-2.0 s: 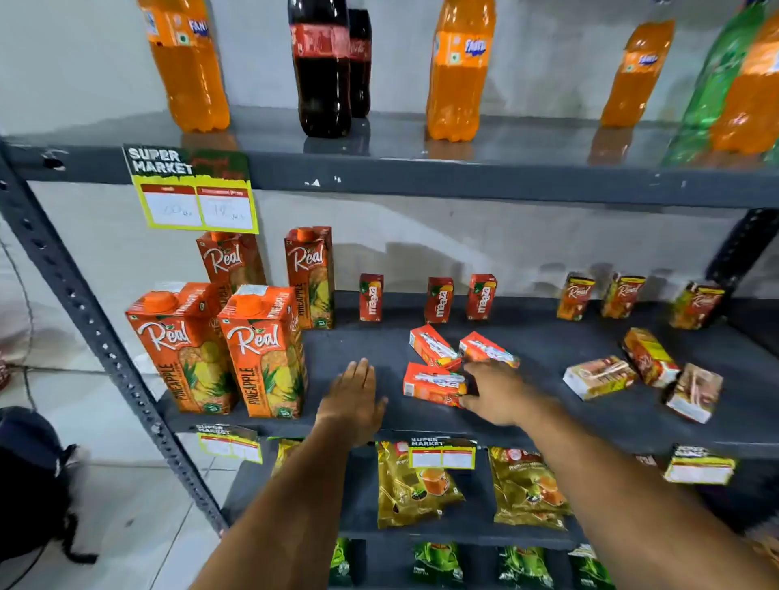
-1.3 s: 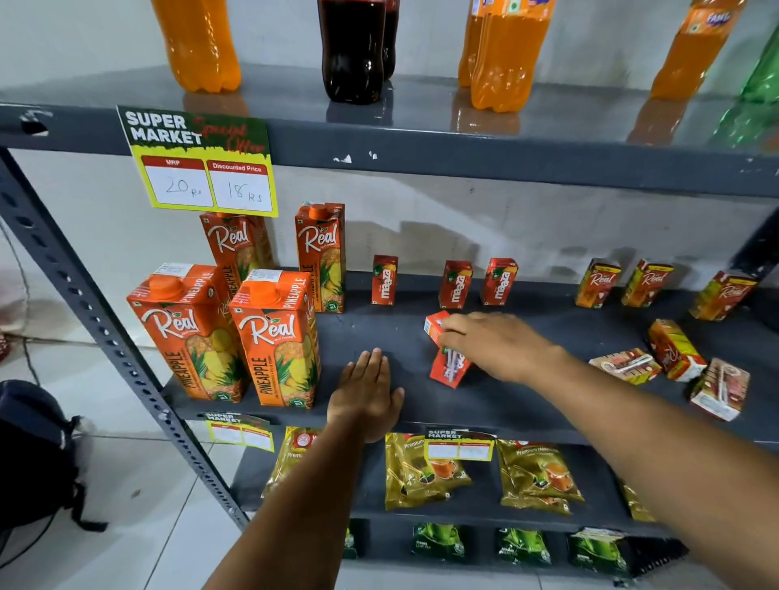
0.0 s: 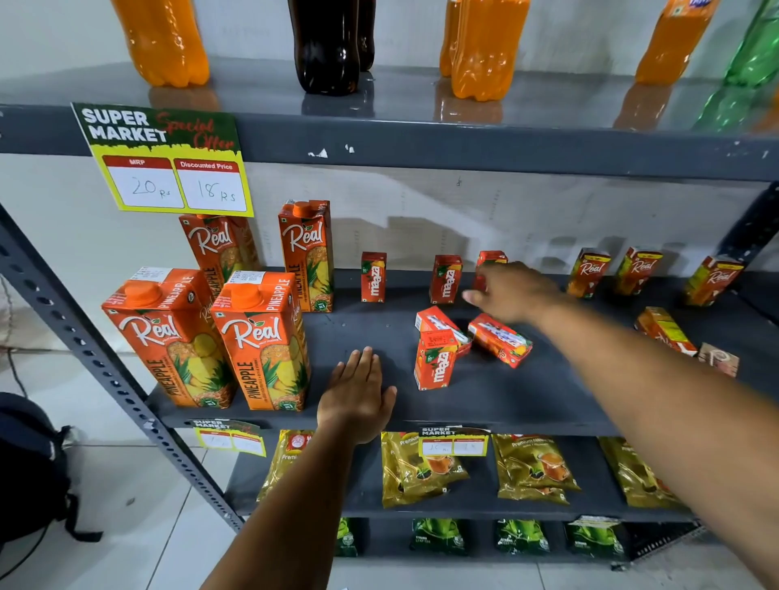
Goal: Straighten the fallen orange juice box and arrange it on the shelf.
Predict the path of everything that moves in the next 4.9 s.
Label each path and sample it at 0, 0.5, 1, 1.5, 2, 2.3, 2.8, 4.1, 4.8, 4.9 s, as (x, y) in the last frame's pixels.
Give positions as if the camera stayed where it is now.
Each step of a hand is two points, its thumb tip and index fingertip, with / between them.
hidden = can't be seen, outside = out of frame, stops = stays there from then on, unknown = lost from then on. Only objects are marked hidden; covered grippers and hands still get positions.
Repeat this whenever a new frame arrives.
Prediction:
small orange Maaza juice box: (500, 339) (497, 336) (535, 345) stops
small orange Maaza juice box: (443, 326) (443, 326) (443, 326) (443, 326) (443, 326) (443, 326) (437, 327) (477, 342) (482, 338) (482, 338)
left hand: (391, 384)/(373, 350) (391, 383)/(373, 349) (390, 384)/(372, 349) (390, 385)/(370, 350) (391, 385)/(370, 349) (391, 384)/(371, 349) (392, 384)/(373, 348) (392, 384)/(373, 348) (506, 465)/(493, 435) (568, 461)/(551, 424)
right hand: (460, 295)/(481, 290) (498, 365)/(518, 339) (540, 331)/(511, 324) (547, 326)/(510, 318) (515, 328)/(550, 330) (477, 323)/(491, 306) (454, 360)/(465, 336) (467, 324)/(485, 311) (675, 311)/(666, 291) (715, 340)/(688, 320)

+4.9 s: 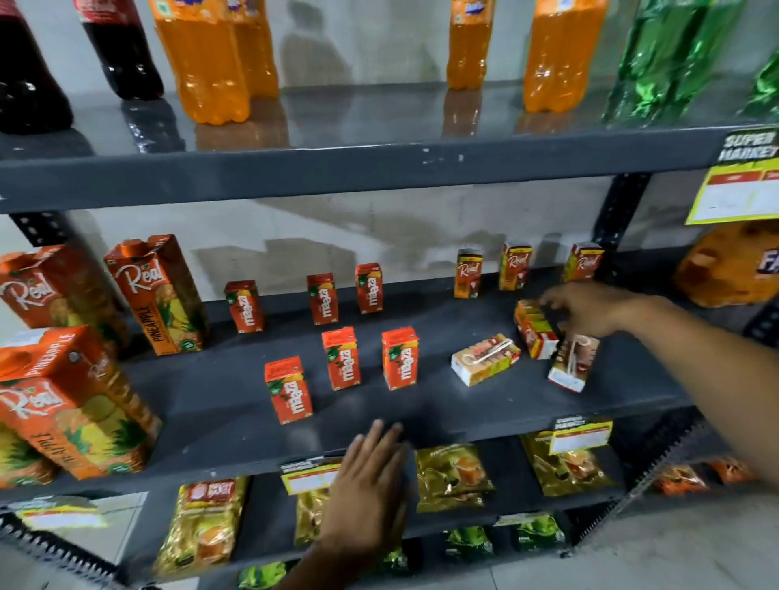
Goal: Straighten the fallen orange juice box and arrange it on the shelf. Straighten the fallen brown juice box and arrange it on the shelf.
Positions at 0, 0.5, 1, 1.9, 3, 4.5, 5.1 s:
small brown Real juice box: (573, 361) (582, 367) (606, 348) (664, 326) (753, 318) stops
small brown Real juice box: (536, 328) (536, 328) (536, 328) (536, 328) (542, 329) (569, 327) (590, 326)
left hand: (421, 478)/(412, 439) (478, 407)/(441, 378) stops
right hand: (563, 328)/(543, 311) (593, 358)/(553, 354) (590, 358)/(573, 329) (605, 317)/(605, 289) (553, 338)/(521, 334) (566, 314)/(540, 309) (535, 304)/(548, 295)

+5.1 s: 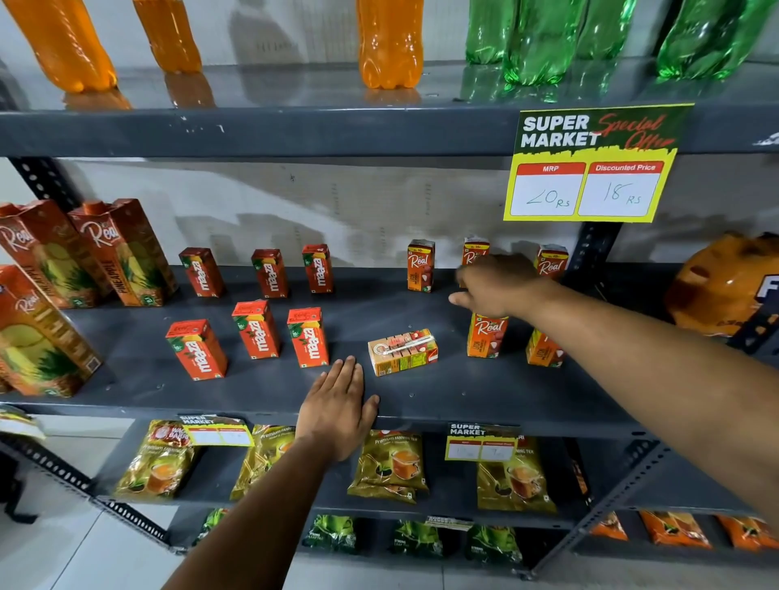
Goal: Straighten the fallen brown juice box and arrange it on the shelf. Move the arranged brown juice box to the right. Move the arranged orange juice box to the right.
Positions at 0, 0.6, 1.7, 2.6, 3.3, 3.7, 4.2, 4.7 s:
small brown Real juice box: (545, 348) (545, 348) hidden (544, 331) (544, 368) (548, 379) (558, 389) (558, 389)
small brown Real juice box: (487, 333) (487, 333) (487, 333) (487, 333) (510, 365) (513, 378) stops
small brown Real juice box: (403, 352) (399, 346) (417, 333) (441, 325) (469, 361) (472, 373) stops
left hand: (374, 393)/(356, 359) (374, 394)/(356, 359) (373, 393)/(356, 359) (453, 358)/(439, 325) (491, 400)/(478, 367) (494, 411)/(478, 375) (455, 440)/(410, 357) (196, 368)/(126, 346)
right hand: (450, 302)/(472, 294) (424, 339)/(408, 331) (389, 316)/(431, 311) (528, 359)/(530, 332) (515, 408)/(518, 376) (519, 420)/(520, 382) (583, 440)/(645, 378) (348, 422)/(352, 366)

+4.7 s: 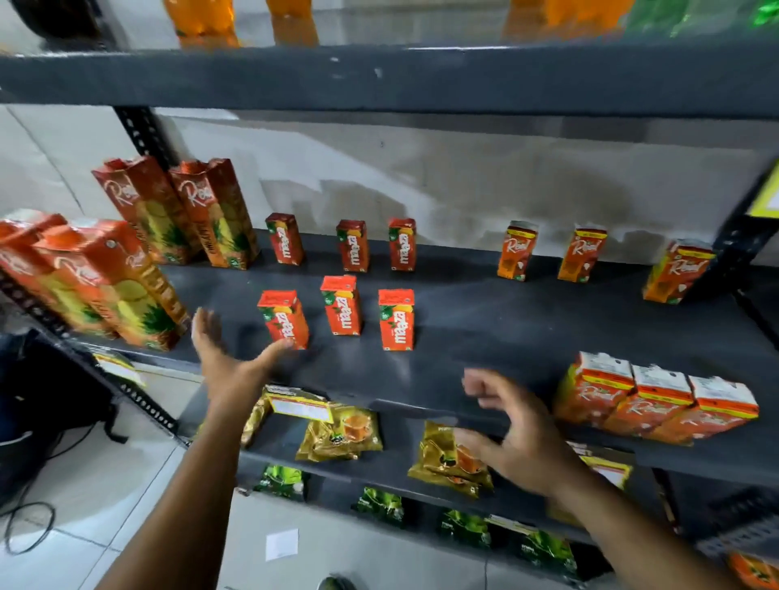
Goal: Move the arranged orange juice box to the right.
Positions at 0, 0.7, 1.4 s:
small orange Maaza juice box: (284, 320) (320, 307) (295, 343)
small orange Maaza juice box: (397, 320) (377, 307) (364, 355)
small orange Maaza juice box: (341, 305) (347, 307) (326, 350)
left hand: (287, 342)/(222, 310) (328, 335)/(335, 308) (302, 373)/(314, 348)
right hand: (447, 425)/(456, 363) (354, 331)/(358, 303) (331, 389)/(345, 348)

